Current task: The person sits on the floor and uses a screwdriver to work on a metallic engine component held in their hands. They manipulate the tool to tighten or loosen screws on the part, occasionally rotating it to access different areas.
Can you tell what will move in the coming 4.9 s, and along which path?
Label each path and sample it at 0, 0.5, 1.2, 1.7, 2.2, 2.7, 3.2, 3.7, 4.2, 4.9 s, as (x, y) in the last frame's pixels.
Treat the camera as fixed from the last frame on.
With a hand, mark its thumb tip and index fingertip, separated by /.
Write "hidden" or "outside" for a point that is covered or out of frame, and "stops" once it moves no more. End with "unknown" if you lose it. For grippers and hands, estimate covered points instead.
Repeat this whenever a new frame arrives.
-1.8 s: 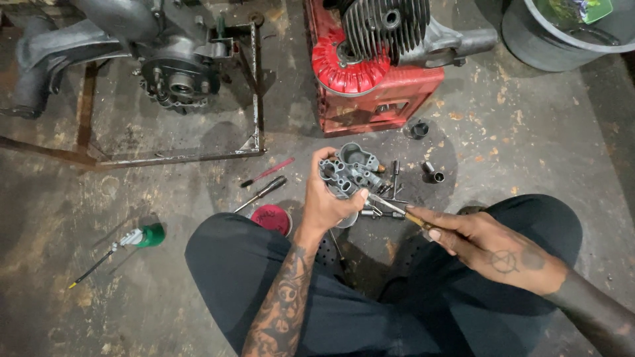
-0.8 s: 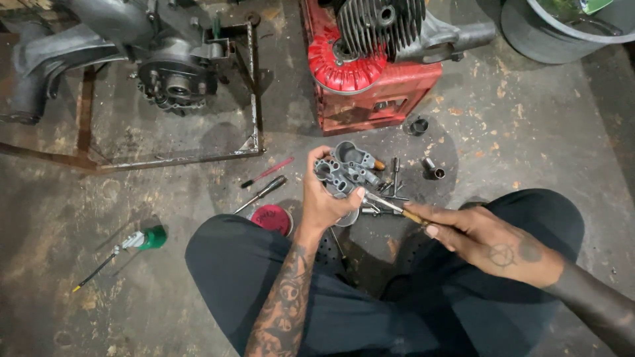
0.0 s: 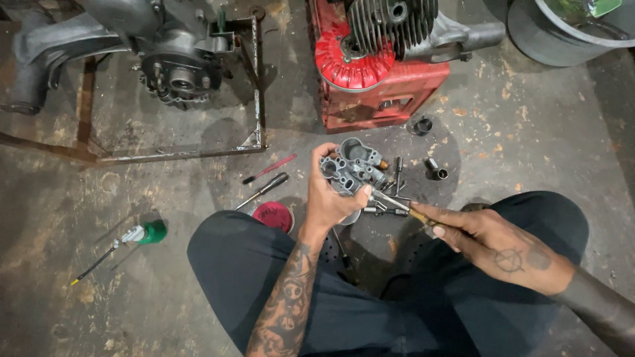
gray metal carburetor body: (350, 168) (351, 168) (355, 167) (349, 162) (338, 160) (346, 161) stops
large wooden-handled flat screwdriver: (425, 219) (424, 219) (421, 210) (421, 200) (409, 196) (410, 206) (409, 202) stops
left hand: (364, 190)/(338, 148) (366, 191)/(340, 149) (369, 189)/(342, 152) (365, 181)/(334, 149) (358, 178)/(324, 144) (363, 182)/(333, 147) stops
right hand: (443, 236)/(413, 208) (443, 237)/(411, 207) (446, 232)/(414, 197) (435, 211)/(442, 206) (410, 210)/(416, 198) (402, 216)/(413, 204) (402, 210)/(408, 199) (402, 212)/(415, 194) (404, 211)/(418, 193) (403, 211)/(415, 206)

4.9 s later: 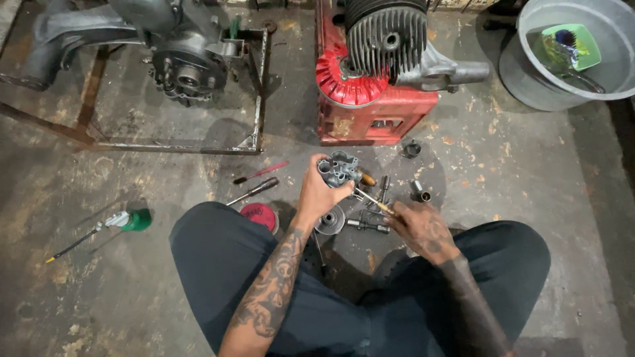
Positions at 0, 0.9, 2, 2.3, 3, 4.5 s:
gray metal carburetor body: (339, 170) (341, 171) (343, 173) (343, 172) (362, 183) (360, 186)
left hand: (353, 186)/(329, 159) (356, 191)/(330, 160) (359, 191)/(332, 162) (360, 187)/(333, 162) (374, 206)/(352, 167) (370, 212)/(350, 165)
right hand: (387, 222)/(397, 218) (394, 220)/(399, 215) (396, 213)/(401, 211) (401, 216)/(404, 210) (377, 204)/(377, 210) (383, 208)/(386, 215)

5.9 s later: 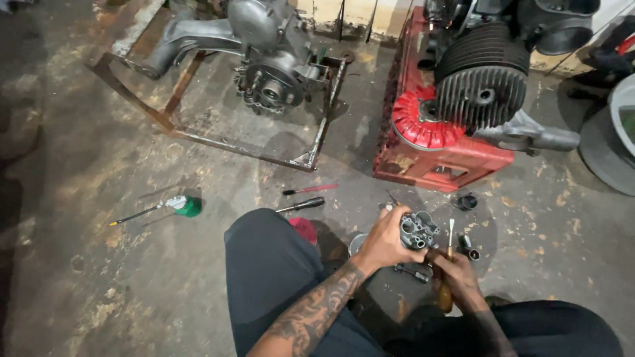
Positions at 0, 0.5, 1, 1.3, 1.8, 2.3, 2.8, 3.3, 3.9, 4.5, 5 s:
gray metal carburetor body: (419, 230) (422, 231) (421, 231) (421, 231) (381, 199) (364, 200) (370, 196) (392, 197) (402, 206) (406, 209) (410, 216)
large wooden-handled flat screwdriver: (447, 266) (450, 267) (448, 268) (448, 267) (473, 253) (429, 243) (422, 241) (476, 272) (452, 315) (453, 312) (463, 310)
left hand: (420, 251)/(410, 211) (424, 252)/(413, 210) (422, 253)/(411, 212) (424, 252)/(415, 212) (391, 197)/(353, 193) (359, 191)/(366, 202) (370, 191)/(369, 198) (412, 212)/(384, 182) (410, 228)/(392, 190) (414, 233)/(397, 192) (419, 241)/(401, 198)
right hand: (434, 254)/(432, 264) (435, 257)/(431, 261) (434, 256)/(428, 263) (431, 262)/(428, 260) (452, 248)/(448, 245) (431, 242)/(432, 246) (416, 243)/(421, 241) (476, 257)/(466, 242) (450, 305)/(430, 272) (451, 303)/(430, 271) (459, 307)/(436, 277)

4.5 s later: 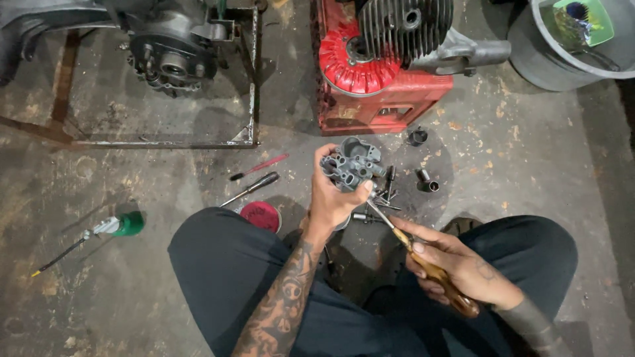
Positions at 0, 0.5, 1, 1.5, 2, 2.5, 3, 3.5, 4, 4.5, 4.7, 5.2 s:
large wooden-handled flat screwdriver: (420, 258) (429, 252) (416, 244) (425, 238) (429, 240) (433, 238) (431, 237) (430, 235) (410, 224) (414, 227) (405, 216) (427, 234)
right hand: (417, 251)/(391, 222) (424, 251)/(398, 226) (425, 255)/(392, 224) (430, 245)/(399, 223) (431, 242)/(398, 219) (436, 238)/(402, 220) (433, 236)/(399, 219) (428, 236)/(398, 217) (436, 250)/(395, 214) (428, 240)/(399, 217) (431, 242)/(399, 205) (426, 235)/(401, 214)

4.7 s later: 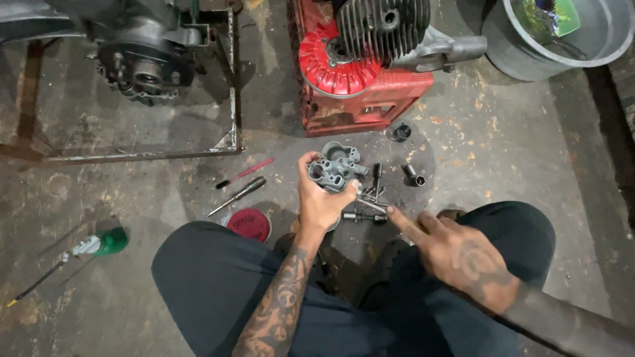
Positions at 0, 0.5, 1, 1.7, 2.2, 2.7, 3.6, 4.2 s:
large wooden-handled flat screwdriver: (399, 218) (421, 234) (408, 224) (410, 224) (413, 220) (412, 227) (413, 211) (416, 208)
right hand: (426, 242)/(393, 207) (421, 236)/(394, 216) (421, 236)/(412, 225) (411, 230)/(415, 224) (419, 236)/(424, 221) (418, 234)/(425, 243) (420, 229)/(418, 213) (422, 213)/(432, 208)

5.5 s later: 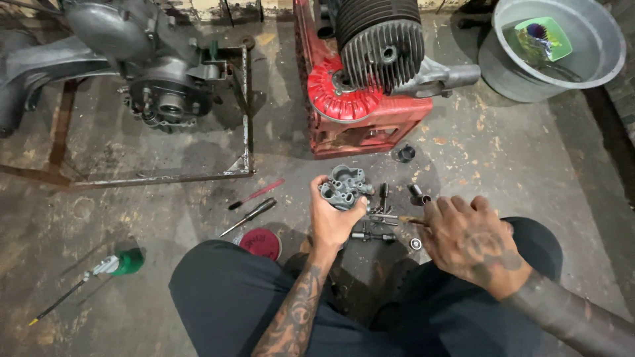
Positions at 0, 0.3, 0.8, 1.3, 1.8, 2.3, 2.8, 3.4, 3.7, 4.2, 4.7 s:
gray metal carburetor body: (345, 187) (341, 187) (340, 186) (337, 187) (339, 188) (334, 186) (339, 191) (358, 194) (368, 192) (348, 177) (330, 173)
large wooden-handled flat screwdriver: (417, 221) (413, 223) (411, 228) (411, 231) (415, 228) (406, 223) (394, 202) (400, 211) (417, 213) (429, 215) (408, 278)
left hand: (366, 201)/(330, 179) (361, 200)/(327, 180) (355, 203)/(323, 176) (353, 203)/(322, 177) (356, 205)/(323, 178) (348, 199)/(318, 181) (346, 197)/(333, 190) (378, 196)/(354, 194) (382, 204)/(353, 183) (353, 187)/(318, 177) (326, 174)/(332, 164)
right hand: (423, 234)/(436, 220) (419, 230)/(433, 234) (426, 240)/(424, 224) (430, 248)/(421, 230) (421, 240)/(430, 221) (431, 224)/(419, 212) (372, 214)/(373, 200) (376, 213)/(379, 196) (394, 215)/(394, 202) (407, 214)/(408, 201) (416, 291)/(408, 280)

